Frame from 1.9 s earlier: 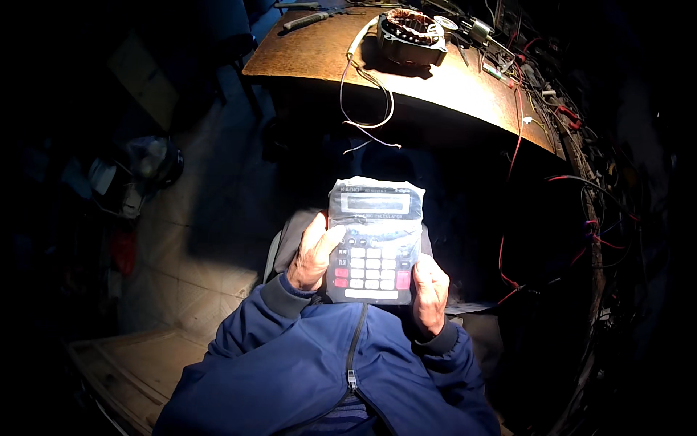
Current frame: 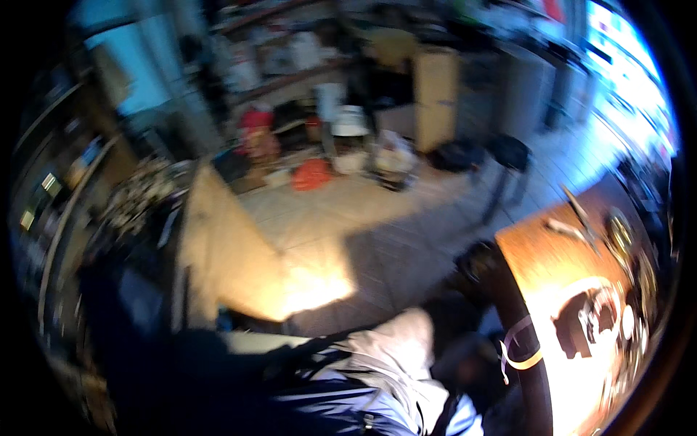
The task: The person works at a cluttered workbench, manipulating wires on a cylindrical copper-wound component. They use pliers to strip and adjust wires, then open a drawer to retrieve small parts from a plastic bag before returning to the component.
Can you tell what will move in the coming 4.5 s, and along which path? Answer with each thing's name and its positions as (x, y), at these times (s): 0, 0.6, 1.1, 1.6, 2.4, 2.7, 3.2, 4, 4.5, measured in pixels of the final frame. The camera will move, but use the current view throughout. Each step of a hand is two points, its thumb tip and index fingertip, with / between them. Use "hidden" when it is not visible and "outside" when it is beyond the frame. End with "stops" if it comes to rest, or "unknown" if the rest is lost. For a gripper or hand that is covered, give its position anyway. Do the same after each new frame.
left hand: (101, 231)/(97, 231) (140, 192)/(136, 193) (270, 57)/(278, 38) (621, 266)/(623, 269) (593, 318)/(604, 316) (585, 327)/(596, 325) (589, 326)/(592, 328) stops
right hand: (461, 326)/(455, 329) (458, 341)/(452, 341) (449, 337)/(444, 333) (478, 416)/(492, 408) (616, 323)/(608, 326) (615, 322)/(607, 324) (611, 326)/(605, 325) (599, 340)/(601, 334) (598, 338)/(601, 323)

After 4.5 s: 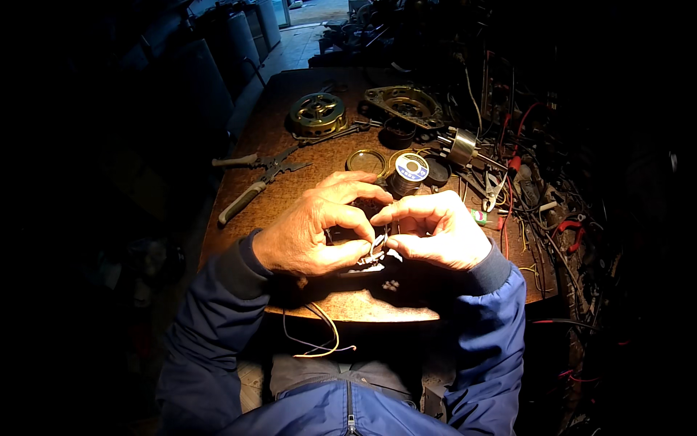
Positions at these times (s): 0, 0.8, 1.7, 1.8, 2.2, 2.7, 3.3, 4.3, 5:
left hand: (366, 249)/(366, 245) (363, 247)/(362, 244) (366, 249)/(370, 246) (367, 249)/(372, 246) (368, 251)/(366, 248) (363, 251)/(367, 245) (369, 261)/(365, 242) (363, 245)/(362, 234) (363, 241)/(351, 239)
right hand: (388, 245)/(375, 225) (390, 247)/(383, 241) (386, 237)/(377, 233) (388, 238)/(381, 236) (387, 240)/(383, 242) (394, 237)/(388, 238) (387, 234)/(384, 236) (386, 232)/(377, 233) (381, 226)/(377, 228)

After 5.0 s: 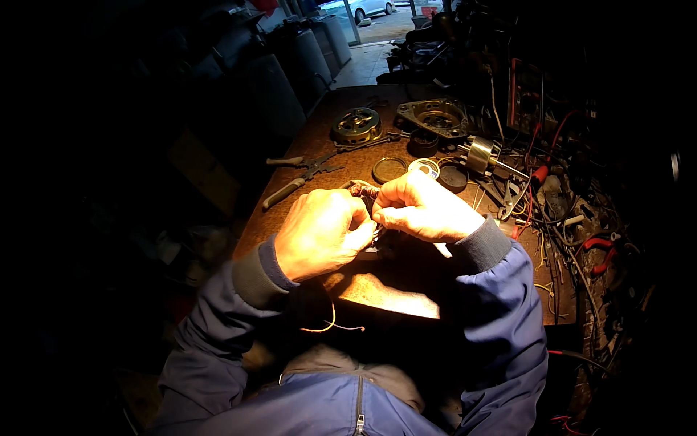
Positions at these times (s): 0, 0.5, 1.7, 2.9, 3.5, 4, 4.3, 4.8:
left hand: (366, 229)/(358, 227) (362, 232)/(361, 227) (365, 232)/(362, 229) (378, 218)/(367, 225) (374, 220)/(361, 229) (373, 225)/(367, 230) stops
right hand: (382, 217)/(384, 221) (383, 218)/(381, 220) (379, 222)/(380, 220) (390, 206)/(403, 217) stops

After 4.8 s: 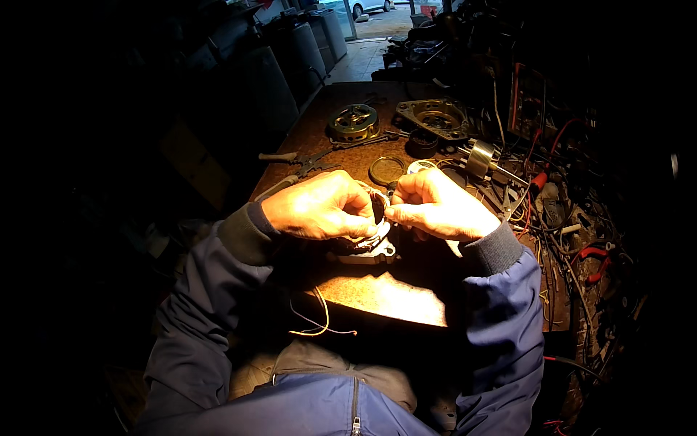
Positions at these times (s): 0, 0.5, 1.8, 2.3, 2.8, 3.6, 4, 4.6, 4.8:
copper-wound motor stator with lead wires: (365, 232) (364, 230) (365, 229) (361, 227) (358, 224) (356, 219) stops
left hand: (374, 230)/(359, 232) (370, 232)/(359, 233) (368, 222)/(368, 225) (363, 232)/(370, 228) (364, 246)/(373, 231) (366, 253)/(373, 231) (368, 261)/(376, 233) (364, 255)/(370, 230) (363, 248)/(369, 228)
right hand: (389, 214)/(400, 220) (388, 213)/(399, 220) (387, 218)/(399, 222) (382, 230)/(396, 226) (389, 233)/(396, 227) (384, 235)/(392, 224) (389, 238)/(394, 226) (383, 229)/(391, 225) (382, 230)/(391, 225)

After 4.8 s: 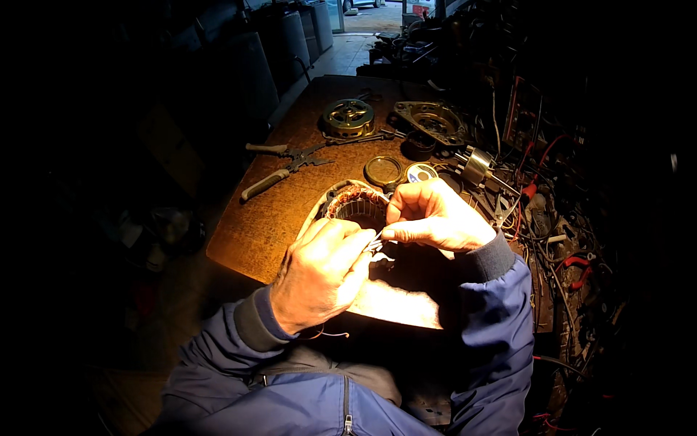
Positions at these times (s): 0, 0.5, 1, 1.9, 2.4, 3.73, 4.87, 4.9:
copper-wound motor stator with lead wires: (358, 220) (360, 220) (360, 219) (366, 233) (362, 230) (359, 238) stops
left hand: (364, 252)/(373, 232) (368, 254)/(378, 238) (373, 255)/(379, 239) (353, 199)/(364, 191) (341, 209)/(349, 188) (366, 203)/(369, 193) (368, 208)/(372, 194) (368, 209)/(372, 194)
right hand: (385, 234)/(392, 229) (393, 220)/(395, 221) (385, 222)/(409, 226) (399, 272)/(411, 253) (406, 222)/(412, 215) (384, 216)/(396, 206) (394, 196)/(395, 205) (396, 195)/(396, 205)

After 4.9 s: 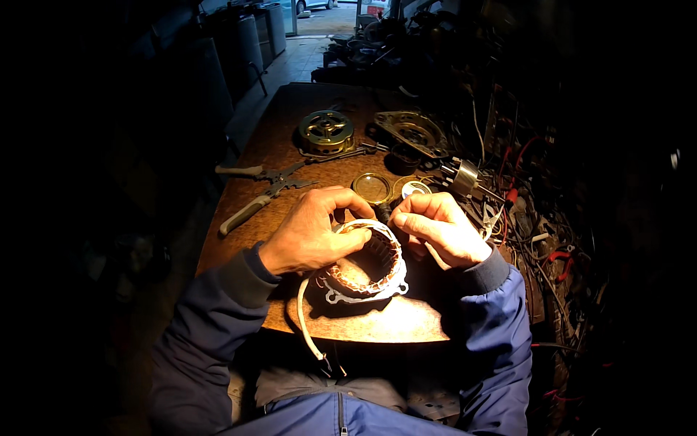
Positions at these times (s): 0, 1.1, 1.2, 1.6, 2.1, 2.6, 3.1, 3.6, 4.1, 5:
copper-wound motor stator with lead wires: (363, 265) (359, 265) (359, 265) (357, 265) (360, 265) (357, 266) (355, 266) (355, 267) (350, 269) (349, 267)
left hand: (367, 235)/(369, 219) (373, 232)/(370, 220) (370, 233)/(370, 219) (362, 231)/(367, 219) (365, 231)/(371, 220) (368, 236)/(378, 218) (360, 239)/(367, 227) (353, 239)/(363, 228) (351, 234)/(361, 220) (354, 231)/(354, 223)
right hand: (397, 219)/(395, 228) (389, 227)/(388, 231) (390, 227)/(388, 231) (389, 227)/(386, 233) (389, 225)/(388, 231) (387, 226)/(385, 232) (384, 230)/(377, 237) (385, 232)/(377, 238) (377, 231)/(371, 238) (373, 230)/(367, 235)

